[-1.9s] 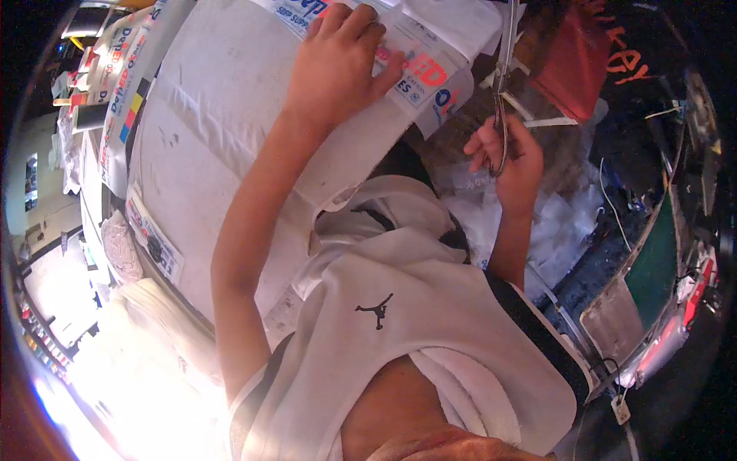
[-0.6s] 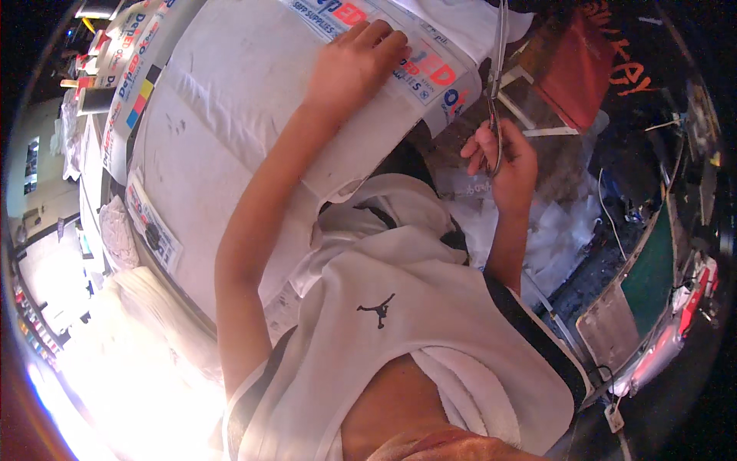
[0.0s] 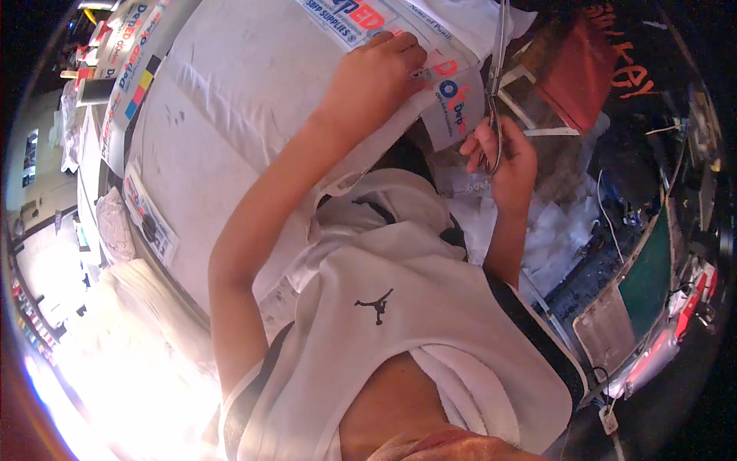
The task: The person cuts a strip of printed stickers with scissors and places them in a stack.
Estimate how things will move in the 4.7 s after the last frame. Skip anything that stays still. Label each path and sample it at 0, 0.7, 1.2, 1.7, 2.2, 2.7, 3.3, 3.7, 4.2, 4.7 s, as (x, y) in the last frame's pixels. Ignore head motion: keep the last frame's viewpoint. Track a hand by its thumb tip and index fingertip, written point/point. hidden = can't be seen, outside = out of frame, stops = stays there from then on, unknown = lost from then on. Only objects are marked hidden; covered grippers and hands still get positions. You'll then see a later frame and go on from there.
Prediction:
large silver scissors: (493, 92) (493, 90) (502, 84) (437, 60) (398, 32) (353, 2) (255, 23) (282, 71) (278, 57) (316, 227)
printed DepED sticker strip: (389, 37) (389, 35) (376, 29) (343, 87) (334, 76) (261, 103) (228, 166) (241, 158) (238, 157) (234, 161)
left hand: (426, 84)/(419, 60) (425, 84)/(423, 64) (415, 72)/(411, 57) (395, 235)/(407, 209) (286, 110)/(315, 109) (183, 129)/(194, 121) (202, 230)/(228, 233) (236, 193)/(214, 168) (234, 192)/(215, 166) (235, 192)/(217, 163)
right hand: (477, 127)/(473, 130) (478, 130)/(475, 131) (483, 121)/(479, 123) (424, 87)/(431, 98) (384, 96)/(397, 83) (376, 74)/(386, 47) (288, 49)/(279, 43) (316, 96)/(310, 64) (305, 95)/(303, 65) (317, 273)/(361, 274)

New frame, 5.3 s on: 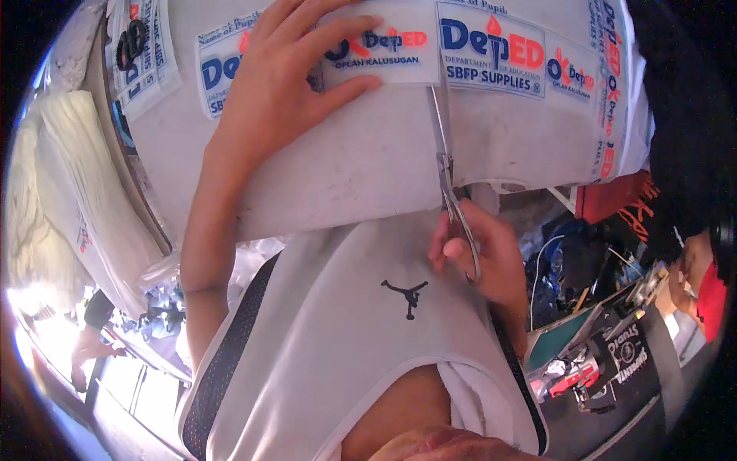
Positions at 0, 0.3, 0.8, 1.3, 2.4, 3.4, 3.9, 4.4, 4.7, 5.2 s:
large silver scissors: (446, 173) (444, 167) (452, 164) (447, 156) (462, 159) (462, 160) (466, 161) (465, 156) (463, 146) (463, 140)
printed DepED sticker strip: (424, 48) (429, 53) (432, 56) (430, 53) (457, 50) (457, 55) (460, 60) (461, 60) (455, 55) (453, 63)
left hand: (367, 80)/(380, 22) (377, 83)/(391, 23) (382, 81)/(391, 22) (378, 80)/(387, 21) (448, 76)/(447, 109) (447, 92)/(450, 106) (450, 96)/(452, 113) (449, 98)/(452, 129) (450, 95)/(450, 123) (440, 103)/(440, 136)
right hand: (432, 250)/(446, 241) (428, 243)/(444, 235) (431, 236)/(443, 230) (428, 224)/(438, 222) (442, 235)/(456, 233) (436, 241)/(460, 239) (440, 235)/(461, 237) (440, 227)/(460, 230) (441, 219)/(455, 225) (441, 210)/(456, 216)

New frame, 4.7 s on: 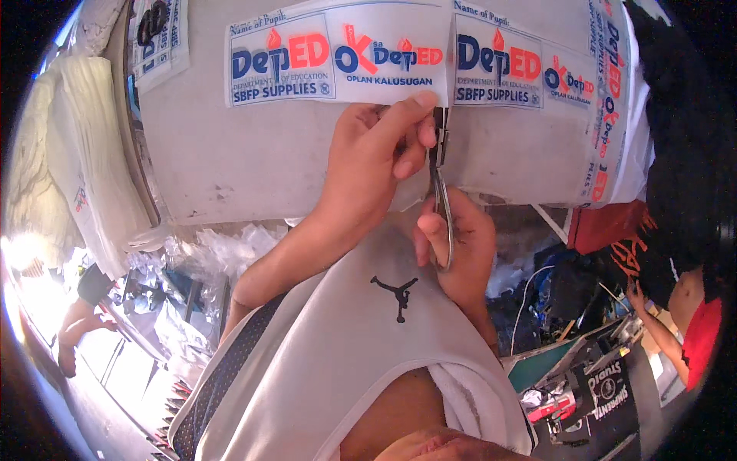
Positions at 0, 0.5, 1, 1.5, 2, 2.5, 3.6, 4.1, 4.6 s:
large silver scissors: (441, 150) (441, 143) (438, 143) (437, 139) (444, 145) (460, 135) (461, 137) (459, 138) (463, 131)
printed DepED sticker strip: (435, 58) (431, 65) (429, 77) (422, 77) stops
left hand: (426, 96)/(425, 124) (416, 103)/(413, 135) (420, 121)/(411, 150) (414, 123)/(411, 145) (395, 189)/(389, 198) (413, 16)/(401, 23) (410, 19)/(401, 25) (417, 12)/(412, 29) (415, 14)/(409, 25)
right hand: (409, 219)/(426, 229) (410, 210)/(428, 219) (413, 198)/(422, 213) (412, 194)/(425, 210) (409, 215)/(436, 219) (428, 221)/(455, 220) (434, 225)/(464, 219) (432, 224)/(462, 217) (424, 218)/(464, 215)

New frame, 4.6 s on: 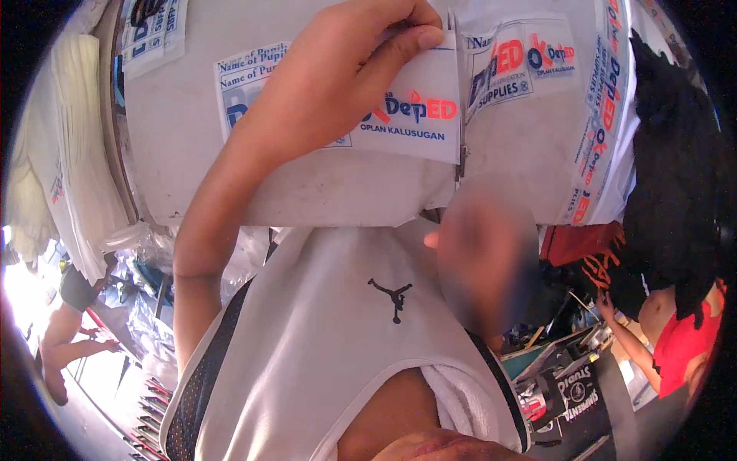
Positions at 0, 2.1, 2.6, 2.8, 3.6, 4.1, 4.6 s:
large silver scissors: (462, 153) (592, 187) (608, 212) (608, 212) (596, 112) (525, 132) (565, 122)
printed DepED sticker strip: (438, 98) (409, 45) (484, 54) (487, 66) (253, 14) (121, 49) hidden
short DepED sticker piece: (518, 67) (518, 67) (524, 88) (530, 93) (242, 18) (111, 62) hidden
small black scissors: (146, 9) (146, 9) (146, 9) (146, 9) (146, 9) (142, 3) outside
left hand: (444, 37)/(431, 45) outside (493, 73)/outside (478, 114)/(492, 22) (239, 46)/(244, 7) (121, 61)/(114, 33) unknown
right hand: (417, 235)/(454, 234) (553, 221)/(523, 202) (547, 230)/(523, 210) (539, 221)/(521, 210) (551, 135)/(567, 128) (526, 87)/(538, 85) (134, 9)/outside

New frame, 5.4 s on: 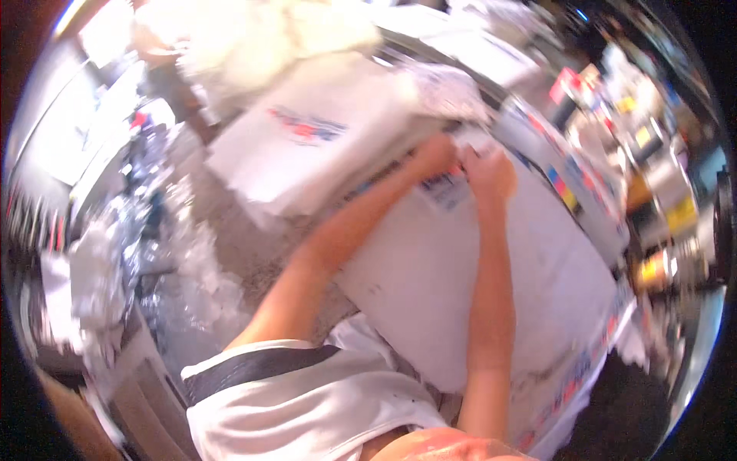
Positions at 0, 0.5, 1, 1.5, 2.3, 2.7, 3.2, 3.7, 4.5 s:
large silver scissors: hidden hidden (537, 386) (529, 394) (521, 395) stops
printed DepED sticker strip: (565, 396) (565, 396) (565, 396) (556, 389) (547, 429) (549, 421) (546, 419) (552, 419) (567, 418)
small black scissors: (470, 159) (463, 166) (456, 173) stops
left hand: (452, 164)/(442, 158) (478, 167)/(463, 158) (569, 348)/(575, 339) (581, 366)/(597, 348) (545, 416)/(556, 411) (569, 401)/(576, 394) (537, 406)/(551, 412) (538, 413)/(559, 418) (562, 413)/(589, 395)
right hand: (461, 146)/(483, 154) (535, 287)/(543, 301) (511, 391)/(524, 389) (493, 409)/(512, 409) (528, 444)/(533, 443) (539, 431)/(546, 427) (546, 426)/(551, 423) (556, 427)/(556, 427) (576, 424)/(580, 424)

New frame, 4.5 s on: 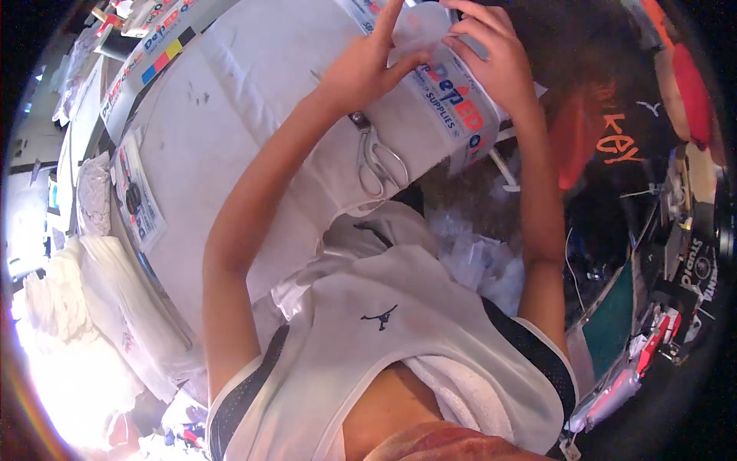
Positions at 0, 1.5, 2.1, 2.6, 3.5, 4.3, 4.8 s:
printed DepED sticker strip: (426, 58) outside outside outside (156, 95) (263, 123) (259, 122)
left hand: (424, 61)/(410, 13) outside outside outside (89, 176)/(88, 160) (171, 195)/(172, 182) (279, 141)/(244, 93)
right hand: (458, 39)/(460, 30) outside outside outside (282, 23)/(266, 16) (400, 180)/(407, 156) (402, 185)/(412, 166)

